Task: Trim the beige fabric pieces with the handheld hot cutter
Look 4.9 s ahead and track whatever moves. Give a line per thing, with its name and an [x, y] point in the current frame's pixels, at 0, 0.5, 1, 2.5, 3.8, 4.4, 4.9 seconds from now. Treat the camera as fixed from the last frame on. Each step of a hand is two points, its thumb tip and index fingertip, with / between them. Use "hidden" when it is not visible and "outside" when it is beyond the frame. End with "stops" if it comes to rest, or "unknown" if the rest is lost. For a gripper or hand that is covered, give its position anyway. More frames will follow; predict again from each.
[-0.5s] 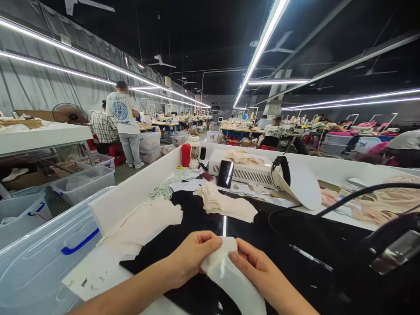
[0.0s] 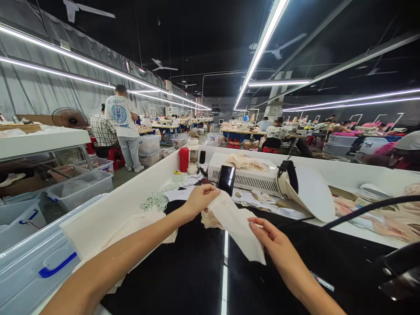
beige fabric piece: [238, 224] [230, 218] [224, 214] [230, 215] stops
beige fabric piece: [135, 234] [135, 234] [135, 234] outside hidden outside outside
left hand: [224, 190]/[219, 197] [215, 199]/[210, 197] [198, 200]/[194, 198] outside outside outside outside
right hand: [247, 220]/[245, 223] [243, 204]/[246, 204] [239, 226]/[233, 224] outside unknown

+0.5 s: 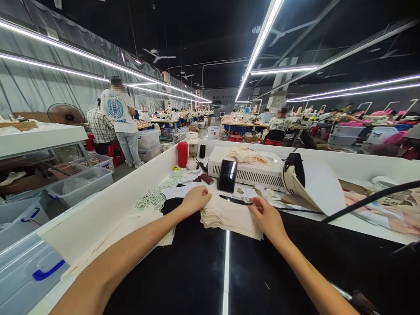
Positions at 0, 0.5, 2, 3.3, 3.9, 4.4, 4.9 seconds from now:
beige fabric piece: [135, 229] [135, 229] hidden hidden outside outside outside
left hand: [215, 195]/[210, 193] [198, 197]/[193, 195] outside outside outside outside outside
right hand: [245, 200]/[248, 200] [241, 224]/[235, 221] outside unknown

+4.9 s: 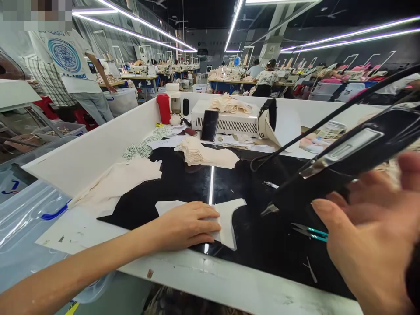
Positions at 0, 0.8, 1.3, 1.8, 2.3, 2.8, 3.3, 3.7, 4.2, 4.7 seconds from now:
black handheld hot cutter: [348, 157] [337, 216] [325, 213] [321, 215] [318, 213] [312, 216] [313, 215] [315, 213] [320, 213] [318, 211]
left hand: [216, 241]/[219, 232] [232, 245]/[222, 254] [237, 247]/[233, 251] [233, 243]/[227, 247] [230, 244]/[235, 252] [231, 248]/[235, 252] stops
right hand: [309, 195]/[384, 152] [301, 221]/[302, 190] [289, 216]/[296, 193] [283, 219]/[293, 195] [282, 217]/[294, 194] [286, 217]/[298, 194] [287, 216]/[297, 192] [286, 213]/[298, 192] [286, 212]/[299, 191] [281, 208]/[295, 192]

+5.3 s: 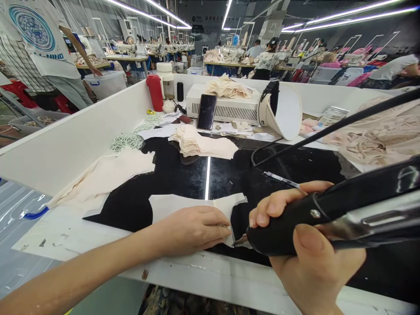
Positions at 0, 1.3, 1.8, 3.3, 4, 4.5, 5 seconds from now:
black handheld hot cutter: [345, 213] [369, 173] [385, 174] [390, 192] [372, 177] [372, 177] [384, 182]
beige fabric piece: [198, 212] [189, 228] [189, 229] [194, 228] stops
left hand: [228, 241]/[230, 238] [235, 234]/[238, 225] [235, 234]/[237, 225] [227, 233]/[232, 228] [230, 234]/[234, 230] stops
right hand: [293, 217]/[301, 191] [305, 178]/[314, 166] [313, 174]/[321, 165] [312, 190]/[323, 178] [304, 179]/[314, 168] [303, 178]/[318, 168] [308, 182]/[323, 172]

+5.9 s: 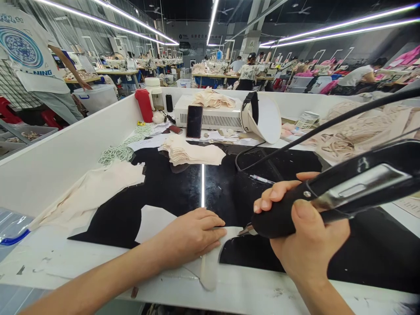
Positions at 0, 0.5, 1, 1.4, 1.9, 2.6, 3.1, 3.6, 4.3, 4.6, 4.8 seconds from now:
black handheld hot cutter: [341, 188] [340, 189] [345, 187] [334, 186] [340, 181] [339, 196] [337, 205] [328, 209] [297, 181] [289, 180] [288, 179]
beige fabric piece: [187, 237] [183, 237] [180, 237] [180, 235] [181, 231] [180, 224] [181, 223] [182, 222] [186, 223] stops
left hand: [223, 240]/[226, 235] [213, 237]/[226, 227] [194, 243]/[217, 239] [196, 242]/[213, 241] [185, 242]/[209, 241] [188, 237]/[207, 239] [191, 232]/[204, 239] [213, 265]/[215, 238] [213, 269]/[219, 239] [214, 270]/[219, 241] [215, 272]/[220, 240]
right hand: [286, 193]/[299, 180] [281, 192]/[296, 182] [285, 188]/[298, 177] [275, 189]/[287, 178] [281, 186]/[294, 174] [276, 199]/[293, 186] [274, 206]/[292, 192] [271, 211]/[287, 195] [252, 184]/[270, 174] [245, 188]/[262, 175] [241, 183]/[259, 174]

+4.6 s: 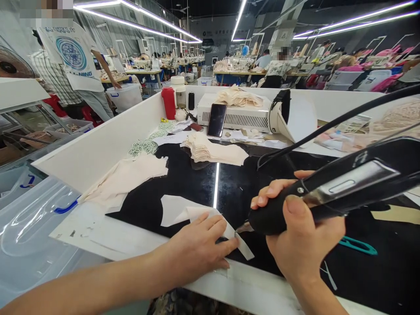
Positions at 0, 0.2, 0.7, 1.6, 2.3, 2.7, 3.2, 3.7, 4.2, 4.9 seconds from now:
black handheld hot cutter: [336, 186] [334, 185] [321, 174] [320, 183] [315, 174] [312, 176] [334, 162] [361, 201] [356, 202] [353, 204]
beige fabric piece: [203, 219] [204, 219] [204, 218] [205, 220] [204, 218] [205, 219] [209, 218] [210, 221] stops
left hand: [229, 269]/[237, 240] [230, 270]/[237, 240] [230, 271]/[238, 242] [227, 261]/[226, 235] [227, 266]/[226, 235] [227, 266]/[227, 237] [188, 227]/[205, 231] [200, 233]/[207, 240] [218, 245]/[219, 257] [230, 246]/[231, 241]
right hand: [279, 188]/[297, 178] [274, 184]/[294, 176] [267, 176]/[285, 170] [263, 187]/[283, 178] [263, 176]/[283, 169] [257, 177]/[275, 171] [287, 159]/[306, 154] [303, 201]/[313, 187] [296, 205]/[304, 189] [297, 205]/[304, 189]

